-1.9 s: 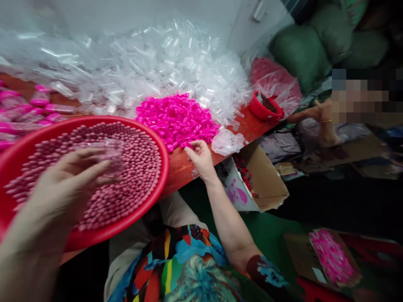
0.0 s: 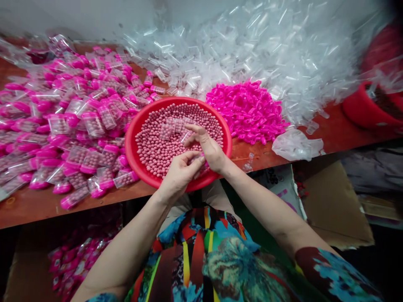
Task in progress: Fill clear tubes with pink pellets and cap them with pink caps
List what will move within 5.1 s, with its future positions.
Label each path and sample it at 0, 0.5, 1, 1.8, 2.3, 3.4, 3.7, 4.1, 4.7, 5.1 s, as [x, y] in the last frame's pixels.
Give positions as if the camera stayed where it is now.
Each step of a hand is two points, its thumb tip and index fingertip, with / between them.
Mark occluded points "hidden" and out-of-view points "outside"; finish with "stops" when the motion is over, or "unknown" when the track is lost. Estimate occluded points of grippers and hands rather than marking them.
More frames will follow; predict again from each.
clear tube of pink pellets: hidden hidden hidden [202, 152] [195, 157] [191, 164] [193, 160] [194, 161] [192, 162] [200, 165]
pink cap: hidden hidden hidden hidden [247, 130] [204, 149] [198, 146] [198, 150] [195, 149] [206, 154]
left hand: [211, 157]/[210, 160] [148, 115]/[147, 112] [190, 134]/[186, 137] [211, 148]/[208, 145] [194, 148]/[205, 148] [197, 153]/[201, 157] [200, 154]/[204, 152] [200, 154]/[204, 157] [198, 153]/[198, 160] [206, 156]/[207, 166]
right hand: [201, 129]/[185, 128] [199, 132]/[196, 134] [253, 128]/[246, 130] [226, 134]/[224, 134] [236, 127]/[240, 125] [213, 155]/[206, 149] [205, 150]/[202, 147] [204, 150]/[201, 149] [202, 153]/[197, 154] [217, 129]/[187, 125]

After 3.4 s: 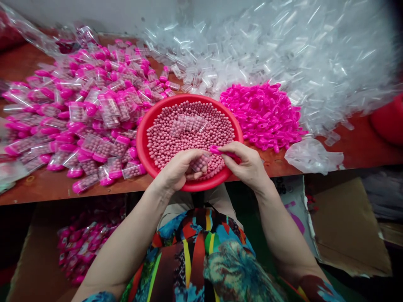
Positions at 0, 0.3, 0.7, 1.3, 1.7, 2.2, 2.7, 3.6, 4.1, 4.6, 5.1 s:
clear tube of pink pellets: [199, 164] [202, 160] [203, 161] [201, 162] [209, 166] [211, 165] [195, 157] hidden hidden hidden hidden
pink cap: [214, 150] [208, 146] [208, 150] [205, 149] [217, 155] [218, 155] [194, 145] hidden hidden hidden hidden
clear tube of pink pellets: hidden hidden hidden hidden hidden [177, 126] [177, 126] [179, 121] [206, 148] [198, 158] [201, 156]
left hand: [207, 153]/[211, 158] [210, 155]/[214, 153] [210, 155]/[213, 158] [208, 153]/[207, 161] [216, 158]/[216, 168] [221, 155]/[217, 166] [205, 146]/[207, 147] [182, 128]/[176, 118] [216, 154]/[207, 139] [210, 158]/[207, 146] [210, 154]/[205, 148]
right hand: [223, 157]/[216, 150] [215, 151]/[212, 147] [214, 151]/[212, 150] [212, 154]/[207, 154] [232, 131]/[200, 123] [237, 128]/[204, 111] [188, 163]/[191, 139] [256, 144]/[252, 142] [252, 139]/[253, 139] [217, 151]/[213, 142] [213, 149]/[209, 147]

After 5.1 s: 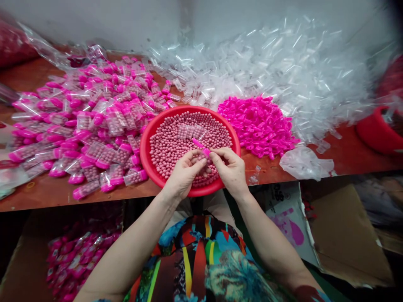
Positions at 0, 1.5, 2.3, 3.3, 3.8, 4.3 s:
clear tube of pink pellets: [201, 162] [206, 168] [208, 173] hidden hidden hidden
pink cap: [203, 149] [209, 156] [207, 158] hidden hidden hidden
clear tube of pink pellets: [183, 132] [183, 132] [183, 132] [184, 130] [184, 130] [201, 158]
left hand: [211, 160]/[205, 154] [211, 159]/[209, 161] [212, 165]/[211, 176] [187, 135]/[180, 133] [196, 136]/[187, 130] [215, 164]/[207, 154]
right hand: [213, 155]/[209, 154] [199, 172]/[208, 155] [199, 176]/[205, 154] [189, 128]/[186, 124] [251, 146]/[247, 144] [241, 151]/[243, 147]

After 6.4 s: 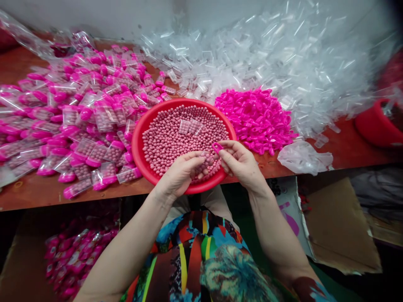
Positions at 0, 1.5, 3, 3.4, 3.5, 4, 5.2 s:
clear tube of pink pellets: [206, 162] [198, 162] [200, 165] [201, 166] [198, 165] [193, 160] hidden
pink cap: [217, 148] [206, 151] [206, 157] [205, 158] [203, 155] [195, 147] hidden
left hand: [208, 159]/[210, 156] [205, 156]/[205, 154] [209, 157]/[210, 158] [214, 159]/[210, 166] [212, 157]/[208, 165] [201, 148]/[202, 152] [194, 127]/[190, 120]
right hand: [218, 153]/[216, 147] [212, 153]/[204, 149] [221, 138]/[203, 131] [208, 140]/[190, 121] [205, 135]/[189, 118] [188, 164]/[193, 141] [243, 139]/[239, 136]

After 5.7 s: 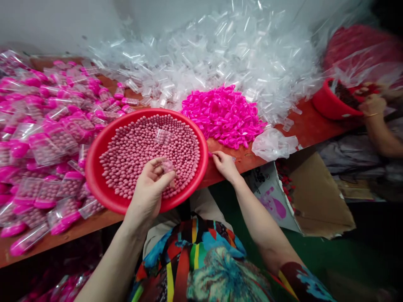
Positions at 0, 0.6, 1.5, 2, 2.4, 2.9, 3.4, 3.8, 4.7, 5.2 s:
clear tube of pink pellets: [166, 169] [168, 169] [167, 171] [167, 173] [170, 179] [174, 187] [168, 175] [170, 174] hidden hidden
pink cap: hidden [223, 147] [166, 161] [164, 164] [170, 173] [176, 185] [168, 166] [165, 162] hidden hidden
left hand: [177, 174]/[166, 161] [176, 175]/[166, 161] [170, 173]/[168, 162] [165, 173]/[164, 163] [167, 174]/[170, 168] [175, 180]/[177, 178] [166, 168]/[167, 164] [165, 166]/[161, 165] [66, 129]/[45, 117] [160, 143]/[157, 139]
right hand: [213, 156]/[210, 156] [221, 152]/[223, 147] [172, 164]/[167, 159] [171, 169]/[162, 162] [181, 161]/[169, 151] [166, 150]/[148, 151] [178, 148]/[170, 140] [164, 180]/[162, 157] [157, 179]/[156, 164] [162, 178]/[159, 177]

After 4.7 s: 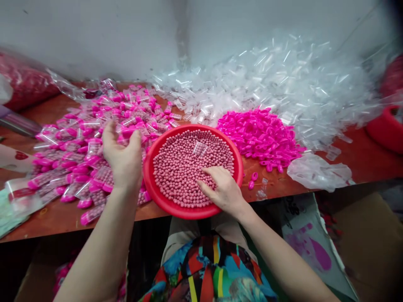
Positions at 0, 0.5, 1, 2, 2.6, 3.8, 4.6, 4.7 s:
clear tube of pink pellets: [200, 149] [200, 147] [212, 162] [211, 179] [215, 179] [213, 183] [220, 194] [217, 193]
pink cap: hidden hidden hidden hidden [248, 182] [216, 168] [227, 185] [223, 184]
left hand: [153, 134]/[143, 125] [199, 152]/[197, 148] [217, 166]/[211, 159] [209, 174]/[211, 169] [215, 176]/[214, 171] [220, 181]/[221, 175] [227, 188]/[228, 188] [224, 185]/[225, 187]
right hand: [200, 184]/[201, 170] [206, 184]/[202, 183] [254, 180]/[251, 174] [244, 180]/[241, 174] [246, 182]/[247, 178] [225, 176]/[219, 175] [222, 164]/[213, 165] [222, 163]/[213, 163]

